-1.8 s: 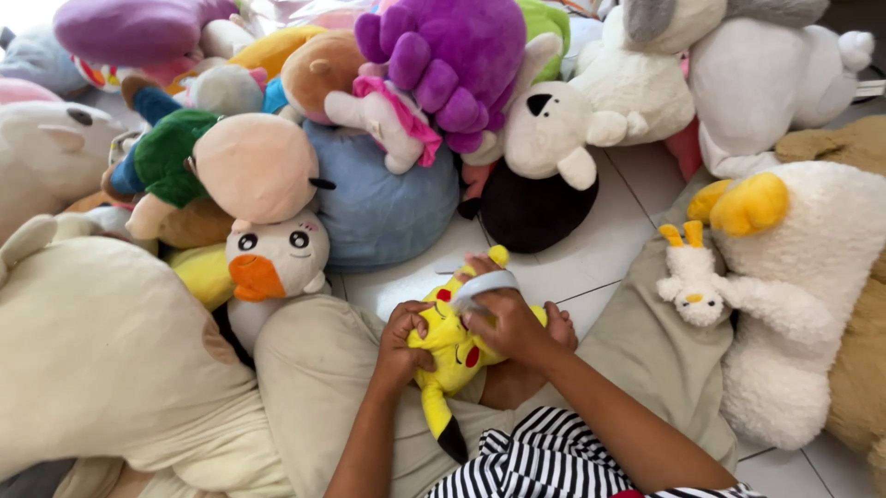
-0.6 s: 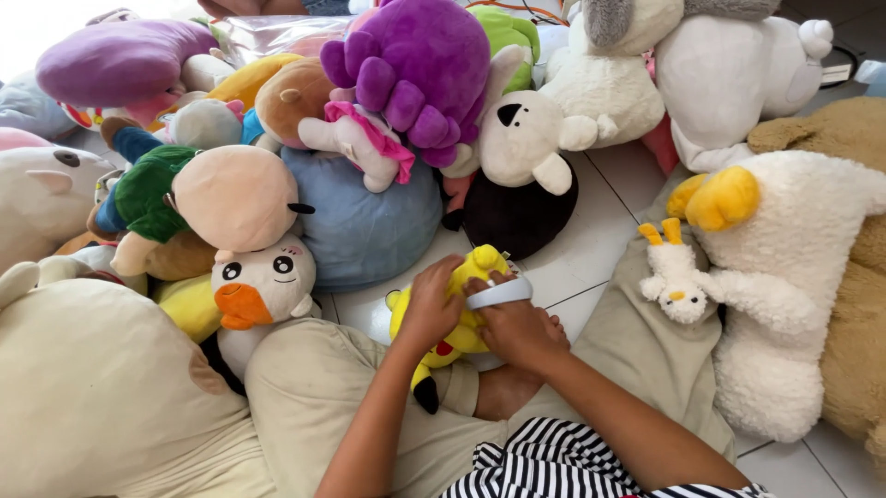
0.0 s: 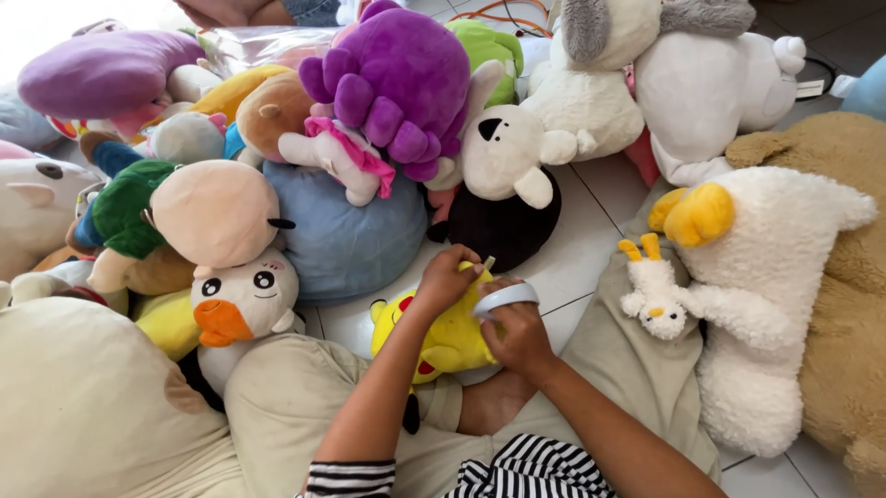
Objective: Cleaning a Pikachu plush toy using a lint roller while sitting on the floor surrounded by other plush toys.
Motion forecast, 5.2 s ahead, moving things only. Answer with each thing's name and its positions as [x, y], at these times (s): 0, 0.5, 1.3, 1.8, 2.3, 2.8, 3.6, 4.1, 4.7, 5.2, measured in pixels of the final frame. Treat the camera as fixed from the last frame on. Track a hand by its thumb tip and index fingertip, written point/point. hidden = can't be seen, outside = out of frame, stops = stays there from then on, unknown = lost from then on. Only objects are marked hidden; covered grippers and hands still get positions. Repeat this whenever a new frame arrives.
yellow Pikachu plush toy: [443, 329] [439, 336] [440, 335] [445, 332] [449, 339] [452, 338] [431, 316] [430, 311] [417, 303] [424, 304]
pale grey lint brush with loop handle: [505, 299] [511, 299] [483, 302] [496, 289] [498, 279] [509, 272] [457, 324] [498, 292] [509, 284] [515, 287]
left hand: [481, 267]/[478, 260] [452, 318]/[448, 315] [435, 310]/[426, 306] [432, 305]/[427, 305] [441, 314]/[436, 311] [440, 318]/[436, 316] [402, 301]/[399, 303] [394, 298]/[385, 297] [437, 314]/[430, 297] [414, 313]/[420, 305]
right hand: [484, 313]/[479, 295] [479, 314]/[488, 283] [471, 319]/[461, 299] [476, 304]/[476, 289] [478, 294]/[476, 279] [487, 288]/[486, 273] [440, 336]/[436, 315] [488, 299]/[492, 293] [484, 300]/[487, 278] [489, 297]/[490, 282]

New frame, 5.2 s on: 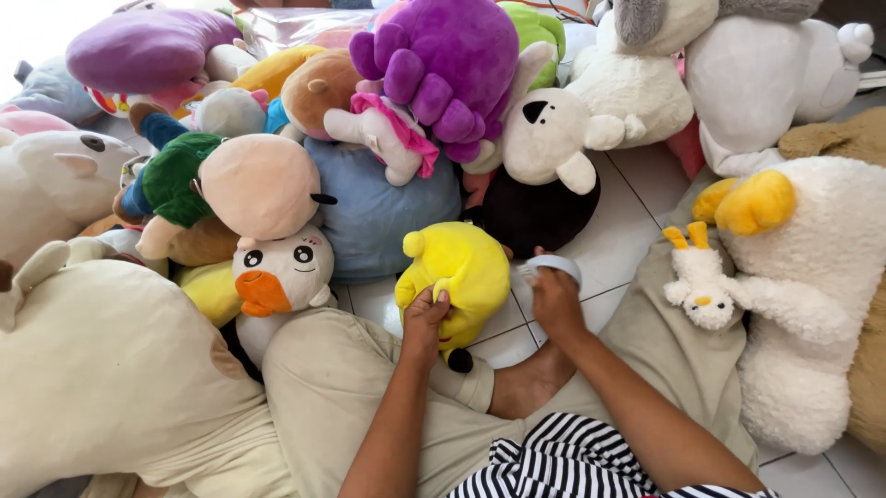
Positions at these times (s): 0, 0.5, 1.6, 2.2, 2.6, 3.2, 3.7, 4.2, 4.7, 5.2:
yellow Pikachu plush toy: [455, 282] [468, 286] [481, 300] [480, 301] [482, 300] [480, 304] [483, 302] [494, 284] [484, 300] [480, 309]
pale grey lint brush with loop handle: [550, 268] [555, 262] [559, 258] [565, 263] [564, 254] [501, 252] [531, 232] [546, 236] [527, 297] [540, 282]
left hand: [445, 290]/[451, 283] [461, 303]/[466, 294] [497, 344]/[506, 324] [492, 339]/[492, 335] [494, 340]/[495, 338] [505, 347]/[501, 355] [505, 358]/[503, 358] [505, 349]/[502, 347] [478, 315]/[463, 325] [479, 301]/[470, 302]
right hand: [522, 277]/[524, 262] [532, 275]/[532, 254] [546, 262]/[549, 254] [536, 273]/[532, 246] [534, 267]/[530, 240] [479, 283]/[468, 268] [508, 263]/[498, 242] [531, 246]/[531, 239] [521, 309]/[516, 303] [511, 300]/[509, 293]

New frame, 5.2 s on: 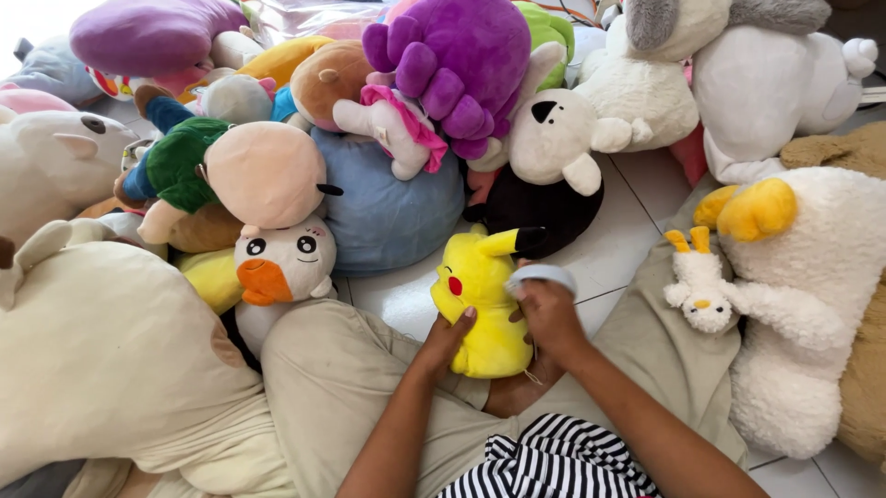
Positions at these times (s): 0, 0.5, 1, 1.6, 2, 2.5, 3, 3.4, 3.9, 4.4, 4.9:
pale grey lint brush with loop handle: [541, 279] [540, 272] [521, 281] [482, 310] [527, 275] [529, 279] [548, 271] [535, 278] [526, 264] [532, 261] [543, 259]
left hand: [482, 296]/[472, 297] [467, 301]/[461, 301] [463, 300]/[459, 301] [462, 304]/[458, 303] [464, 299]/[460, 297] [463, 298]/[459, 295] [464, 315]/[422, 278] [474, 276]/[455, 259] [453, 277]/[434, 263] [456, 283]/[431, 267] [453, 288]/[430, 268]
right hand: [513, 296]/[511, 290] [526, 290]/[521, 276] [503, 296]/[505, 271] [464, 320]/[455, 313] [505, 287]/[504, 272] [525, 272]/[530, 263] [514, 286]/[529, 259] [506, 287]/[522, 254] [503, 292]/[507, 253] [507, 305]/[513, 253] [526, 276]/[526, 251]

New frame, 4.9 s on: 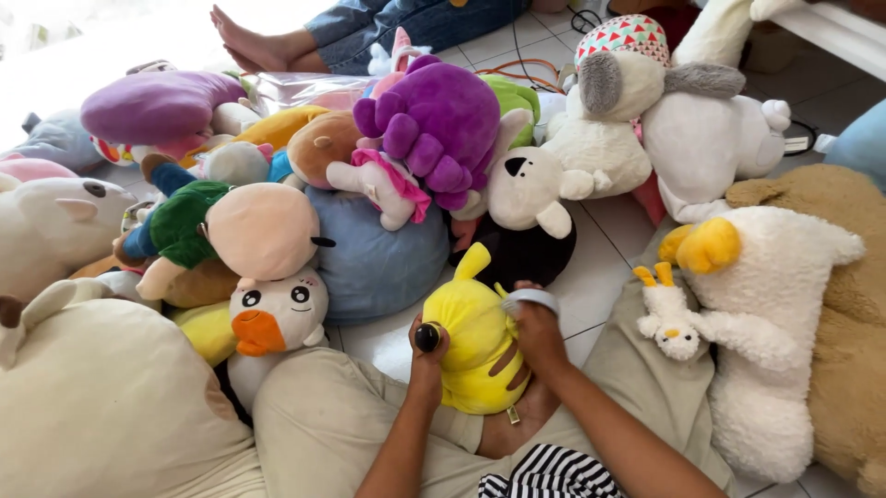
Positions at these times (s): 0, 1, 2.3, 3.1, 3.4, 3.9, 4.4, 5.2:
yellow Pikachu plush toy: [475, 343] [474, 347] [489, 338] [498, 342] [498, 339] [480, 348] [471, 361] [453, 364]
pale grey lint brush with loop handle: [530, 302] [536, 305] [494, 327] [551, 276] [546, 283] [523, 303] [528, 306] [496, 324]
left hand: [446, 334]/[424, 315] [432, 328]/[429, 317] [476, 347]/[461, 314] [476, 346]/[469, 317] [471, 358]/[469, 331] [450, 337]/[407, 300] [476, 332]/[458, 322] [458, 334]/[454, 331]
right hand: [515, 319]/[513, 295] [510, 320]/[519, 291] [469, 338]/[465, 313] [537, 279]/[541, 289] [534, 286]/[525, 279] [516, 303]/[513, 289] [515, 313]/[515, 297] [485, 332]/[483, 304]

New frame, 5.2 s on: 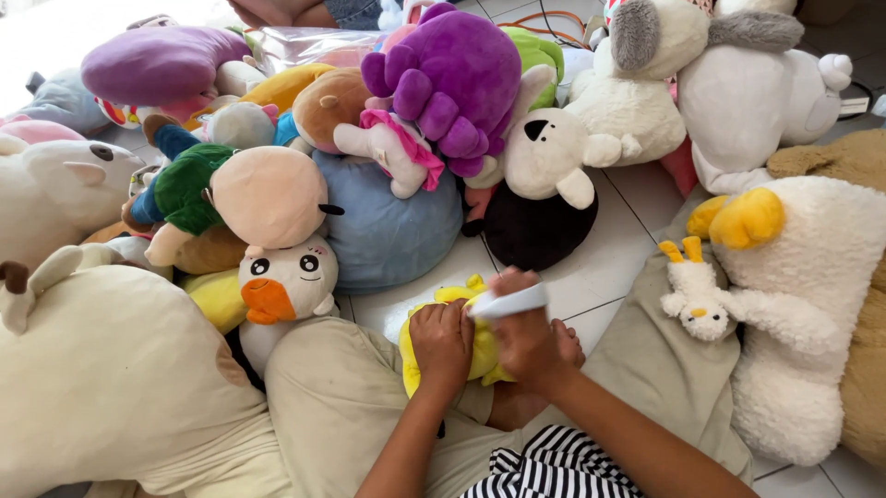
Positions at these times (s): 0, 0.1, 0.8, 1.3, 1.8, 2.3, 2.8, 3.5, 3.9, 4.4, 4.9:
yellow Pikachu plush toy: [461, 340] [462, 342] [456, 340] [453, 338] [455, 344] [458, 342] [464, 341] [469, 331] [451, 318] [453, 321] [462, 327]
pale grey lint brush with loop handle: [507, 302] [496, 305] [490, 307] [492, 324] [481, 322] [490, 308] [515, 297] [531, 300] [468, 343] [537, 296] [541, 293]
left hand: [467, 310]/[463, 307] [461, 312]/[459, 308] [433, 322]/[452, 321] [418, 336]/[431, 336] [425, 336]/[438, 341] [430, 338]/[444, 343] [422, 335]/[437, 335] [464, 335]/[441, 296] [414, 292]/[413, 289] [411, 293]/[413, 293] [436, 309]/[429, 305]
right hand: [495, 310]/[494, 281] [480, 312]/[477, 289] [479, 326]/[472, 295] [486, 342]/[473, 313] [482, 339]/[464, 312] [489, 328]/[472, 297] [508, 322]/[499, 295] [522, 316]/[523, 303] [453, 368]/[450, 333] [518, 302]/[520, 292] [514, 302]/[522, 277]

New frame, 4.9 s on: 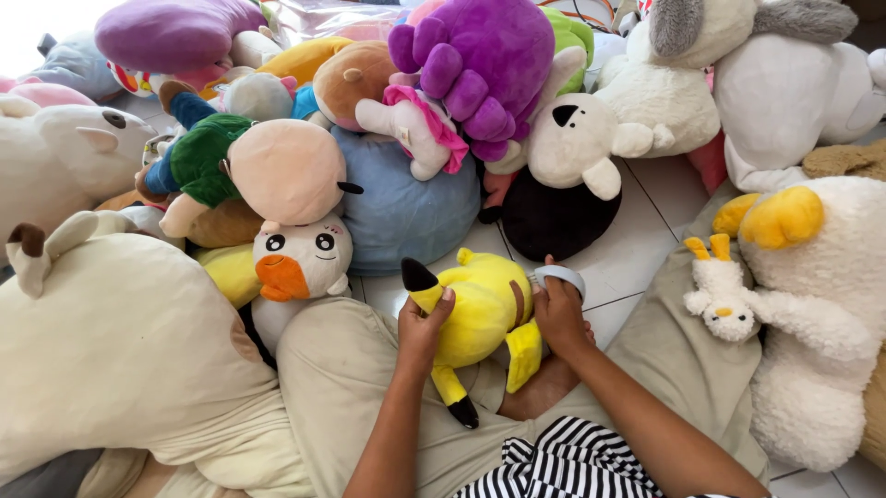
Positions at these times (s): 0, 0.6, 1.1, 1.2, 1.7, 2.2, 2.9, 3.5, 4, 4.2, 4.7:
yellow Pikachu plush toy: [478, 310] [477, 312] [476, 306] [469, 303] [463, 301] [469, 300] [484, 302] [492, 311] [489, 308] [485, 312] [498, 305]
pale grey lint brush with loop handle: [558, 279] [544, 281] [550, 281] [508, 307] [542, 280] [545, 280] [528, 275] [510, 287] [541, 264] [526, 281] [480, 319]
left hand: [452, 290]/[444, 286] [449, 288]/[446, 295] [429, 281]/[432, 296] [423, 280]/[426, 295] [415, 272]/[419, 285] [417, 272]/[430, 273] [461, 292]/[462, 284] [476, 316]/[474, 299] [464, 289]/[434, 281] [450, 290]/[429, 294] [448, 301]/[441, 301]
right hand: [530, 287]/[539, 262] [520, 293]/[520, 263] [523, 293]/[526, 275] [487, 323]/[484, 299] [523, 283]/[527, 277] [534, 278]/[535, 277] [507, 285]/[503, 278] [487, 303]/[492, 279] [511, 278]/[522, 246] [500, 293]/[505, 261] [485, 339]/[460, 300]

